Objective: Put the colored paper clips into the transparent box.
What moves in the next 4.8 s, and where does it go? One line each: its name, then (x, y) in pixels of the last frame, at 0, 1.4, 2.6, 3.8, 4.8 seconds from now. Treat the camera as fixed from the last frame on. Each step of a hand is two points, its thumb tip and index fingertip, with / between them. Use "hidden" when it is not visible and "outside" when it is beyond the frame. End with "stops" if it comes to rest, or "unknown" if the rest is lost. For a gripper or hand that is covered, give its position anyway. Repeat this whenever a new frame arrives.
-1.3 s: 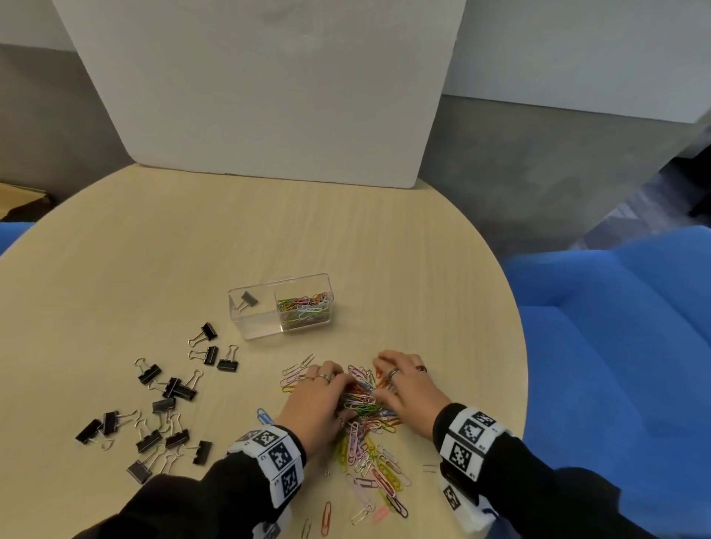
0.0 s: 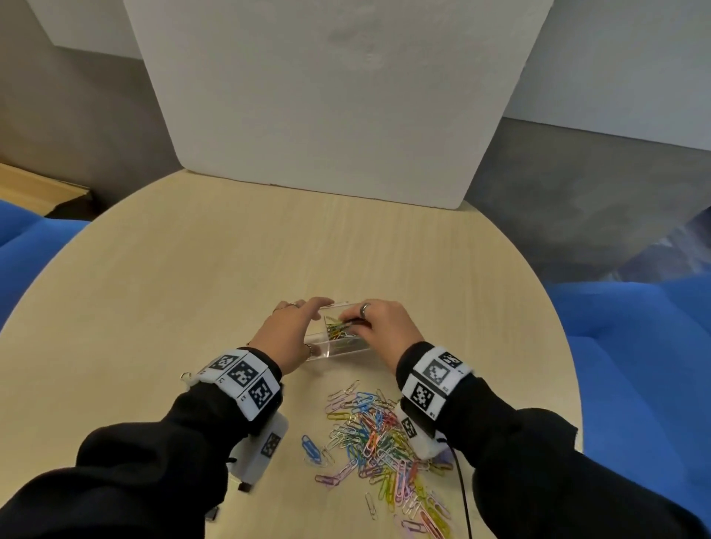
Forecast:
left hand: (321, 346)/(332, 296) (321, 339)/(333, 292) (322, 337)/(334, 290) (345, 485)/(360, 447) outside/(388, 496)
right hand: (348, 324)/(338, 312) (359, 356)/(358, 343) (357, 363)/(348, 340) (425, 410)/(424, 383) outside/(458, 487)

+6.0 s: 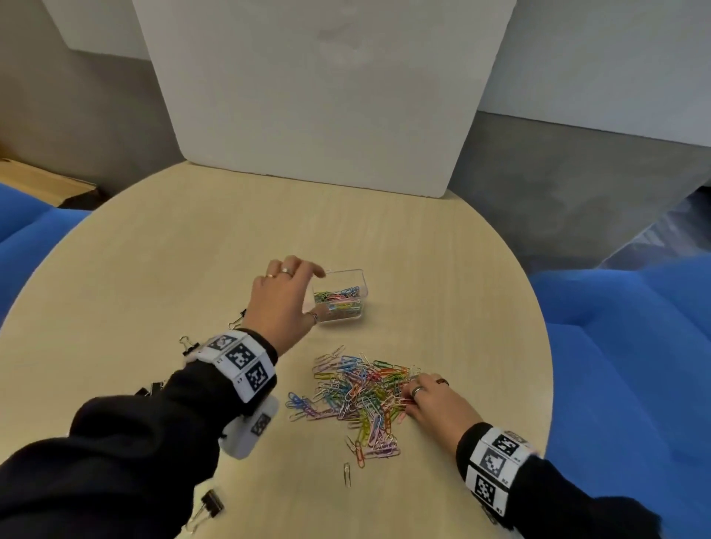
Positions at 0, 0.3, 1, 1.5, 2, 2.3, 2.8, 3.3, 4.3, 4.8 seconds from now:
pile of colored paper clips: (361, 396) (361, 396) (361, 396) (361, 396) (361, 396) (361, 396) (361, 396) (364, 395) (347, 383) (347, 383)
bunch of paper clips, pinkish mix: hidden (406, 391) (332, 294) (335, 295) (337, 291) (342, 286) hidden hidden hidden hidden
bunch of paper clips, red and green mix: hidden hidden hidden hidden hidden hidden hidden hidden (354, 281) (332, 302)
left hand: (330, 305)/(323, 269) (311, 317)/(320, 263) (302, 309)/(320, 266) (302, 308)/(320, 265) (302, 307)/(320, 264) (307, 305)/(318, 261) (347, 375)/(333, 339) (348, 362)/(363, 345) (300, 318)/(309, 271) (298, 319)/(309, 272)
right hand: (401, 398)/(397, 378) (403, 391)/(396, 376) (332, 288)/(327, 283) (342, 290)/(336, 289) (353, 312)/(348, 304) (373, 294)/(367, 293) (405, 373)/(402, 364) (361, 408)/(371, 361) (344, 286)/(339, 276) (331, 307)/(332, 295)

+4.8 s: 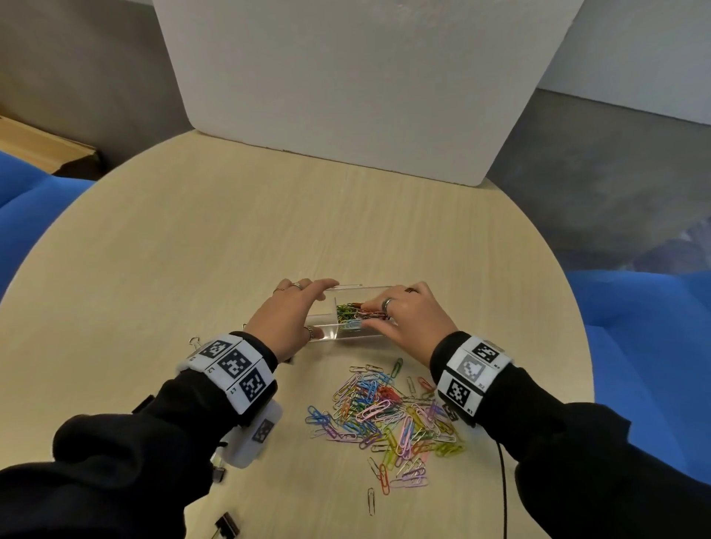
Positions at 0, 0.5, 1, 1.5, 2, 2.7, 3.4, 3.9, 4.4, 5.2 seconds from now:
pile of colored paper clips: (384, 417) (384, 417) (384, 417) (384, 417) (384, 417) (373, 428) (384, 422) stops
bunch of paper clips, pink and red mix: hidden hidden hidden hidden hidden (375, 400) (377, 305) (361, 305) (354, 307) (350, 304)
left hand: (322, 326)/(335, 274) (321, 327)/(336, 276) (320, 327)/(336, 276) (320, 323)/(337, 274) (327, 344)/(333, 314) (349, 371)/(359, 340) (327, 324)/(339, 272) stops
right hand: (360, 317)/(360, 301) (369, 338)/(365, 330) (365, 322)/(351, 308) (369, 340)/(364, 326) (388, 352)/(378, 347) (370, 406)/(364, 387) (381, 306)/(371, 298) (363, 303)/(358, 285) (362, 317)/(354, 299) (356, 326)/(352, 315)

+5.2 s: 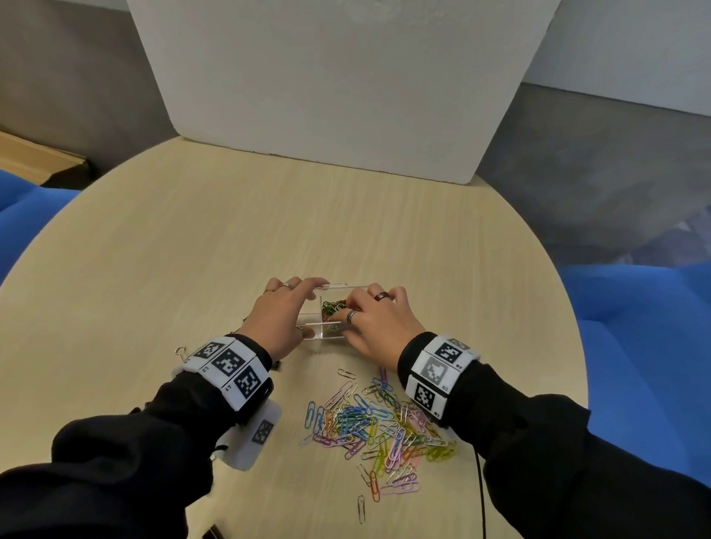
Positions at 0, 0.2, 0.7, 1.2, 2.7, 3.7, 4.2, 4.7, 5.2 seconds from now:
bunch of colored paper clips: hidden hidden hidden hidden (417, 427) (369, 295) (340, 309) (350, 311) (352, 314)
left hand: (312, 328)/(326, 277) (314, 327)/(326, 277) (313, 326)/(325, 276) (328, 330)/(328, 271) (377, 390)/(395, 366) (320, 328)/(335, 279) (316, 325)/(335, 279) (319, 325)/(335, 277) (368, 393)/(378, 353)
right hand: (343, 331)/(340, 320) (351, 327)/(355, 310) (357, 339)/(356, 331) (406, 314)/(392, 315) (411, 436)/(405, 408) (369, 298)/(363, 287) (347, 318)/(346, 305) (372, 323)/(371, 311) (411, 407)/(402, 389)

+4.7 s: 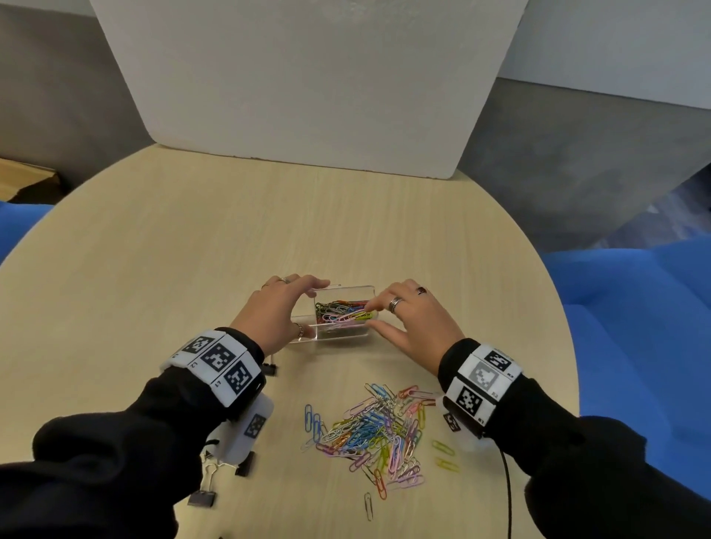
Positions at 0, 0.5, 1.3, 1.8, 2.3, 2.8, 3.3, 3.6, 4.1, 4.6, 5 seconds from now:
pile of colored paper clips: (372, 433) (372, 433) (402, 441) (391, 437) (362, 432) stops
bunch of colored paper clips: hidden hidden (443, 449) (422, 437) (405, 421) (401, 407) (343, 310) (332, 312) (333, 311) (335, 309) (344, 308)
left hand: (314, 327)/(327, 278) (368, 391)/(375, 351) (403, 464)/(408, 393) (387, 435)/(399, 387) (358, 353)/(369, 326) (328, 328)/(326, 277) (318, 330)/(324, 281) (316, 329)/(323, 279) (314, 329)/(324, 278) (313, 326)/(324, 277) (321, 318)/(318, 271)
right hand: (367, 322)/(365, 310) (410, 402)/(400, 384) (436, 466)/(420, 416) (418, 439)/(416, 428) (396, 428)/(394, 414) (397, 410)/(397, 402) (338, 307)/(340, 297) (335, 314)/(330, 307) (352, 324)/(337, 313) (350, 318)/(340, 312) (375, 331)/(370, 332)

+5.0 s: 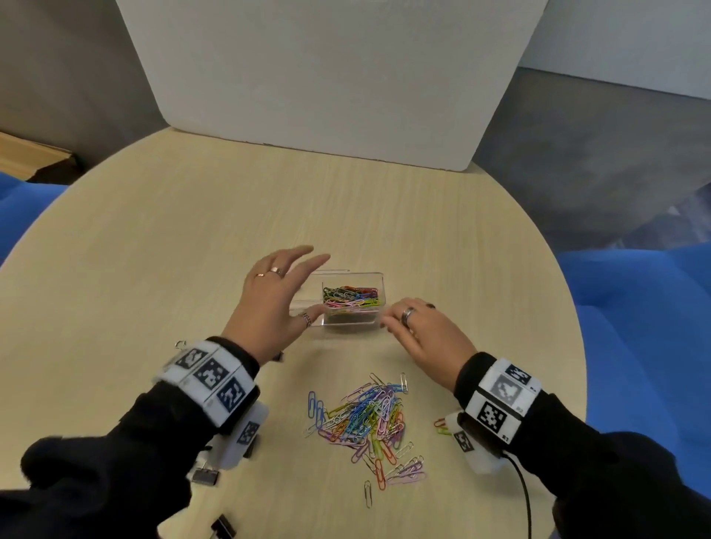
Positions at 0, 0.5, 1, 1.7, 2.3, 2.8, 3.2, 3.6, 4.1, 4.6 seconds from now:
pile of colored paper clips: (363, 420) (368, 425) (368, 419) (368, 419) (368, 419) (368, 419) (368, 419) (368, 419) (396, 430) (375, 426)
bunch of paper clips, bluish mix: hidden (376, 411) (386, 328) (343, 296) (347, 297) (349, 295) (350, 294) (355, 296) hidden hidden
left hand: (328, 306)/(326, 259) (356, 425)/(364, 381) (338, 317)/(330, 257) (318, 313)/(329, 261) (317, 312)/(328, 261) (315, 310)/(327, 259) (322, 309)/(328, 257) (361, 355)/(368, 324) (395, 395)/(404, 375) (367, 349)/(388, 337)
right hand: (381, 321)/(376, 322) (365, 415)/(359, 391) (382, 327)/(372, 319) (354, 321)/(354, 308) (367, 323)/(363, 302) (366, 301)/(373, 299) (367, 307)/(370, 301) (418, 384)/(418, 374) (428, 430)/(427, 422) (401, 439)/(390, 384)

